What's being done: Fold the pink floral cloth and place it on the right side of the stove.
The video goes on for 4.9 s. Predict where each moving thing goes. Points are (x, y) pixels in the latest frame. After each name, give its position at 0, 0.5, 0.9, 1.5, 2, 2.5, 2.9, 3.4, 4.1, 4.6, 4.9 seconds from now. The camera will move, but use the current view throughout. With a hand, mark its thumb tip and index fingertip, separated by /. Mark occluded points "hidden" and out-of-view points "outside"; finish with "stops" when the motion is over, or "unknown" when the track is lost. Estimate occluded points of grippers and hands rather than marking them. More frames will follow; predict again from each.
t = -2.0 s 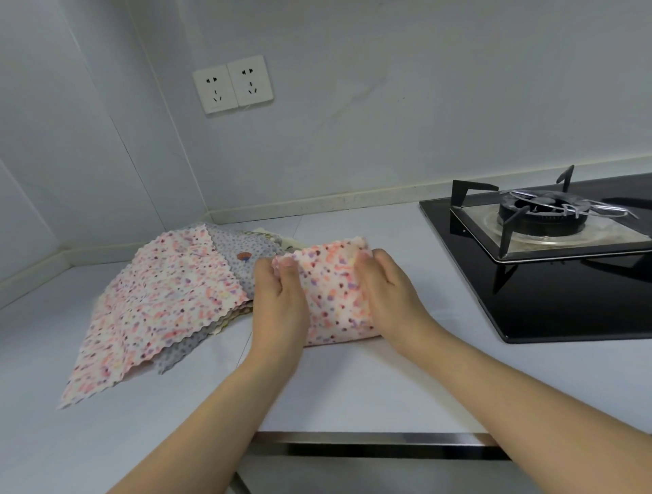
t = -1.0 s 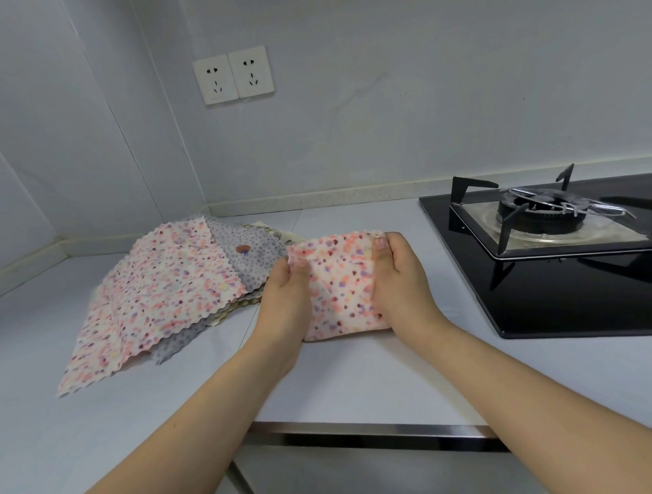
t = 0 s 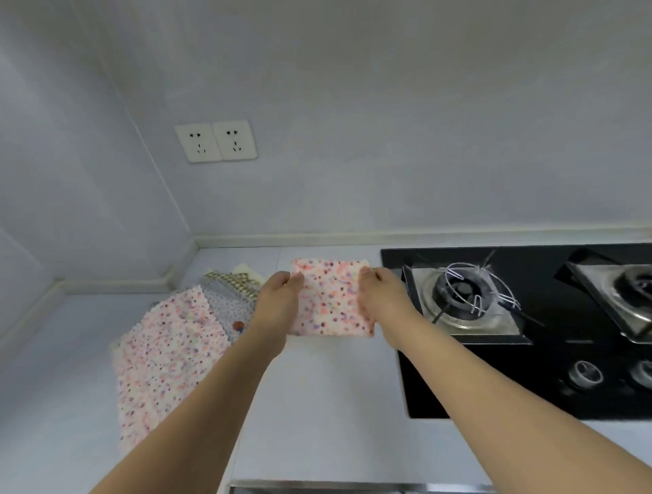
pink floral cloth: (330, 297) (500, 237) (617, 230) outside outside outside outside hidden hidden hidden hidden
pink floral cloth: (168, 359) (168, 359) (168, 359) (168, 359) (168, 359) (168, 359) (168, 359) (168, 359) (168, 359) (176, 347) (173, 342)
left hand: (299, 274)/(306, 283) (473, 203)/(476, 211) (590, 204)/(588, 211) outside outside outside (597, 221)/(578, 208) (434, 252)/(419, 236) (212, 372)/(208, 356) (197, 385)/(201, 379) (184, 378)/(193, 380)
right hand: (368, 267)/(360, 285) (543, 238)/(526, 235) outside/(650, 225) outside outside outside (649, 222)/(636, 203) (489, 247)/(475, 226) (257, 318)/(242, 307) (232, 374)/(220, 357) (228, 367)/(225, 363)

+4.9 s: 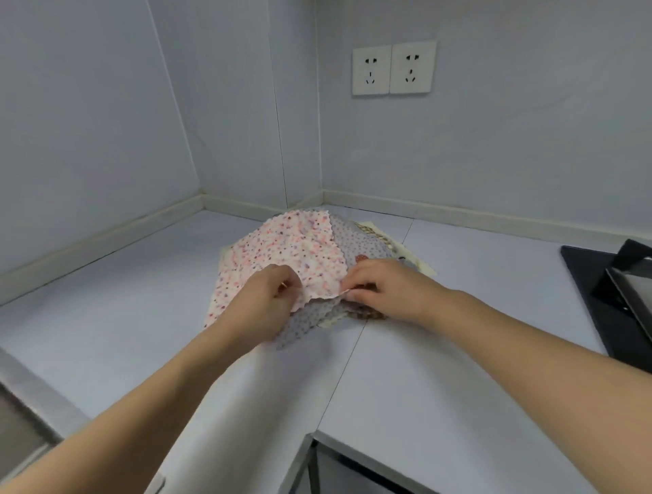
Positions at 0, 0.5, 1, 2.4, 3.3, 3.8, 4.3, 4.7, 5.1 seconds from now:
pink floral cloth: (282, 260) (311, 258) (402, 320) (501, 384) (511, 398) (499, 395) (507, 372) (521, 383) (438, 385)
left hand: (291, 284)/(300, 290) (268, 251)/(277, 260) (341, 250)/(344, 264) (421, 345)/(427, 347) (440, 419)/(425, 418) (427, 345)/(425, 354) (422, 327)/(419, 350) (437, 367)/(427, 383) (389, 359)/(373, 379)
right hand: (343, 294)/(338, 291) (341, 243)/(346, 252) outside (646, 358)/(622, 360) outside/(608, 442) outside outside outside (495, 328)/(493, 296)

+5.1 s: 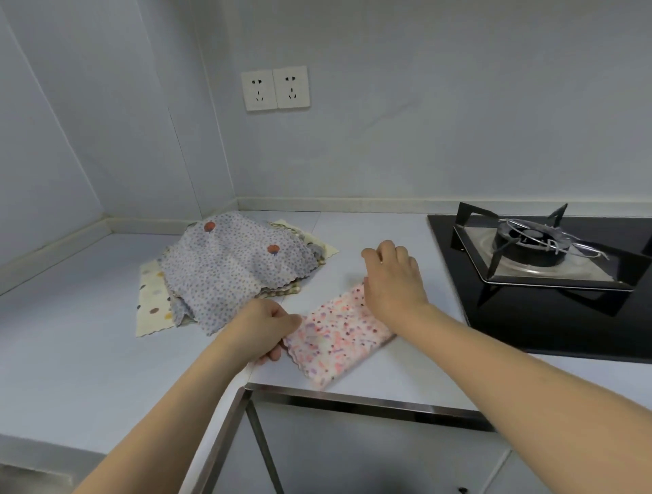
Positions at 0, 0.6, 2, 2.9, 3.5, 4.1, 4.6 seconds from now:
pink floral cloth: (344, 331) (344, 332) (357, 348) (372, 330) (404, 294) (409, 196) (572, 122)
left hand: (298, 314)/(289, 332) (297, 330)/(288, 332) (325, 349)/(318, 342) (357, 287)/(354, 280) (362, 246)/(369, 246) (378, 154)/(379, 175) (554, 79)/(549, 107)
right hand: (371, 276)/(367, 254) (340, 305)/(362, 271) (381, 350)/(401, 367) (404, 318)/(400, 295) (444, 246)/(433, 264) (446, 146)/(442, 160) outside/(639, 59)

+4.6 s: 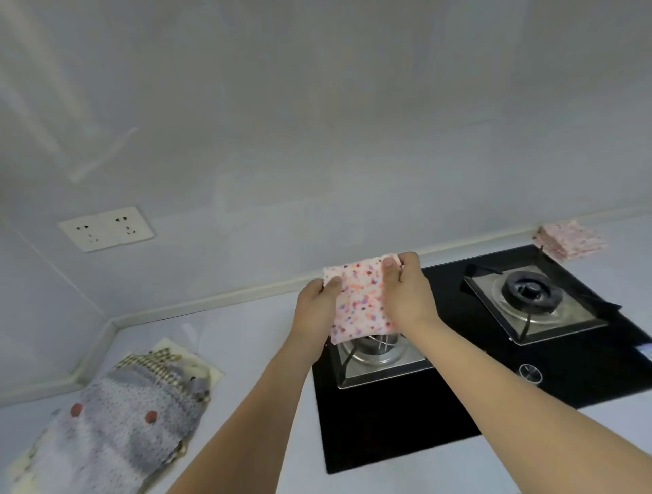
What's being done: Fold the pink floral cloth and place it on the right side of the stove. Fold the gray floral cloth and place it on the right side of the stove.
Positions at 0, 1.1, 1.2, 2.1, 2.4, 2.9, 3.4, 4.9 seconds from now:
pink floral cloth: (361, 298) (581, 224) (578, 223) (577, 235) (577, 235) (577, 235) hidden hidden
left hand: (336, 278)/(341, 292) (568, 214)/(571, 216) (565, 212)/(570, 214) (550, 221)/(535, 215) (487, 236)/(473, 226) (387, 261)/(375, 249) (236, 308)/(228, 297) (155, 479)/(143, 467)
right hand: (390, 254)/(388, 261) (622, 209)/(603, 201) (615, 207)/(599, 199) (580, 219)/(571, 206) (520, 230)/(514, 215) (430, 254)/(422, 238) (288, 294)/(283, 276) (180, 441)/(164, 429)

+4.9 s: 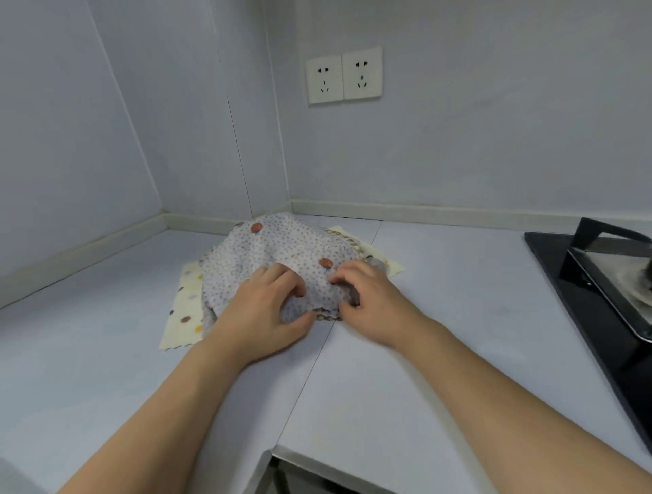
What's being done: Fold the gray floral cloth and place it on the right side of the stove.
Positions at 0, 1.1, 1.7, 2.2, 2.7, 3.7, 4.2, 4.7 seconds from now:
gray floral cloth: (280, 260) (279, 249) (403, 319) (424, 344) (426, 393) (429, 403) (421, 392) (440, 418)
left hand: (313, 314)/(302, 297) (284, 268)/(289, 267) (274, 153)/(316, 167) (331, 247)/(353, 240) (320, 402)/(347, 389) (331, 412)/(332, 418) (341, 327)/(330, 328) (327, 306)/(323, 325)
right hand: (344, 300)/(331, 277) (356, 263)/(345, 256) (631, 99)/(574, 101) (560, 248)/(526, 247) (563, 422)/(534, 412) (518, 471)/(509, 422) (549, 421)/(561, 418) (647, 396)/(638, 421)

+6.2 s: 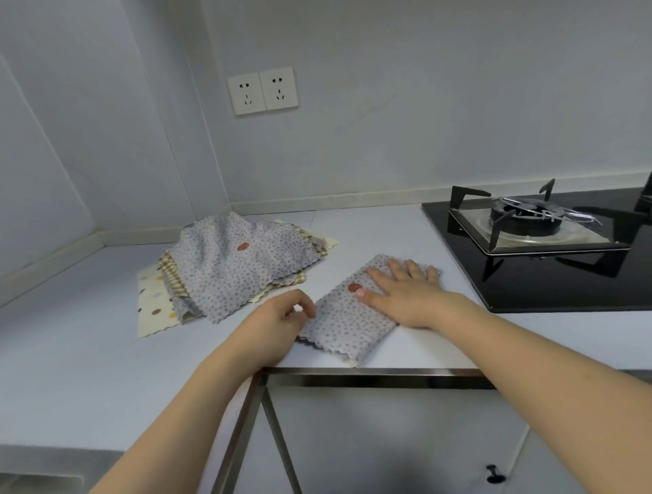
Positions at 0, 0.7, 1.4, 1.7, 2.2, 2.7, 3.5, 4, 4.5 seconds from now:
gray floral cloth: (357, 311) (367, 312) (382, 294) (384, 297) (428, 280) (413, 227) (487, 44) outside outside
left hand: (303, 310)/(314, 315) (306, 321)/(307, 325) (358, 258)/(348, 268) (357, 260)/(350, 275) (375, 249)/(391, 260) (372, 176)/(366, 209) (446, 12)/(442, 41) outside outside
right hand: (357, 290)/(370, 265) (365, 338)/(382, 353) (406, 270)/(418, 269) (410, 273)/(422, 275) (421, 219)/(423, 217) (442, 160)/(437, 181) (523, 1)/(516, 33) outside outside

